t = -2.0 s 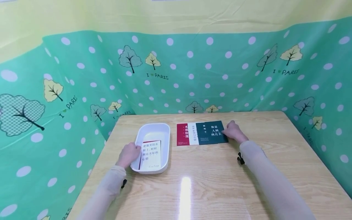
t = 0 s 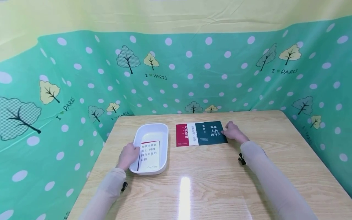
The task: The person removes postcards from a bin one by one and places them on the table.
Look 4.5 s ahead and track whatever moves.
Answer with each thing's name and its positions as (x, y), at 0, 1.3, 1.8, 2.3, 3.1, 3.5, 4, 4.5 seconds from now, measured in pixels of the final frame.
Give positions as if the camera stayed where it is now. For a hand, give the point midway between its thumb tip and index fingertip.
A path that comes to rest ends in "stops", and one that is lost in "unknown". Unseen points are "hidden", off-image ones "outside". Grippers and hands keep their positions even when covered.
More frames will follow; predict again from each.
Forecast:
right hand: (224, 129) (222, 127) (210, 123) (199, 117) (166, 119) (156, 131) (151, 145) (149, 147)

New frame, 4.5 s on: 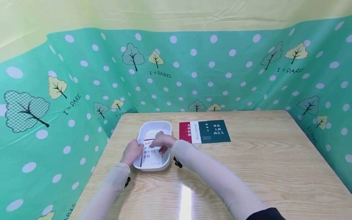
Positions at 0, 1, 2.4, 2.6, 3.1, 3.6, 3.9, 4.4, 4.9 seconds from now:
white postcard with blue-grey Chinese text: (152, 154) (150, 151) (148, 150) (148, 148) (149, 147) (151, 145) (153, 143) (158, 139) (163, 135)
right hand: (152, 143) (155, 139) (152, 145) (151, 144) (151, 143) (154, 140) (156, 138) (162, 135) (168, 130)

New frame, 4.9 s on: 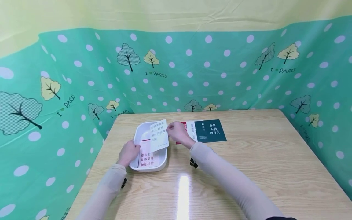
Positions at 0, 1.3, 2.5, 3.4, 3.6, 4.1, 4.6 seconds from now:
white postcard with blue-grey Chinese text: (159, 136) (179, 129) (195, 131) (208, 130) (211, 131) (220, 129) (225, 129)
right hand: (164, 130) (185, 126) (202, 127) (215, 127) (219, 127) (228, 126) (233, 125)

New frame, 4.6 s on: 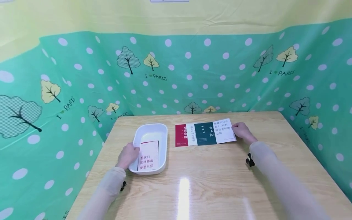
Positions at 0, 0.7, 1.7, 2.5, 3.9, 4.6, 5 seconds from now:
right hand: (233, 128) (230, 130) (230, 131) (229, 133) (231, 135) (220, 129) (205, 121)

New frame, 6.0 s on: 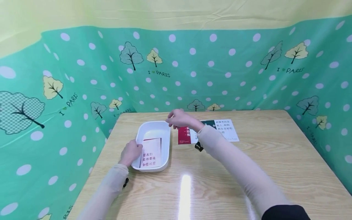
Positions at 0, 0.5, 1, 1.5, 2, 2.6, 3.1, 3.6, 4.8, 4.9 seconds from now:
right hand: (165, 120) (150, 140) (149, 146) (152, 144) (152, 147) (153, 148) (154, 146) (154, 146) (157, 144) (158, 144)

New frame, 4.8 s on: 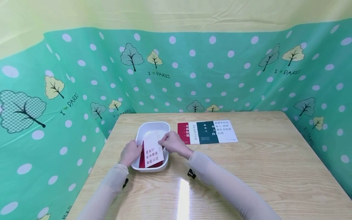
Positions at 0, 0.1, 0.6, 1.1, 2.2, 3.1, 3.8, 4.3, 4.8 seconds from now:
pale pink postcard with red Chinese text: (153, 150) (154, 149) (159, 147) (167, 145) (186, 154) (189, 163) (190, 162) (190, 161) (188, 159)
right hand: (157, 144) (158, 144) (165, 143) (174, 142) (193, 152) (196, 164) stops

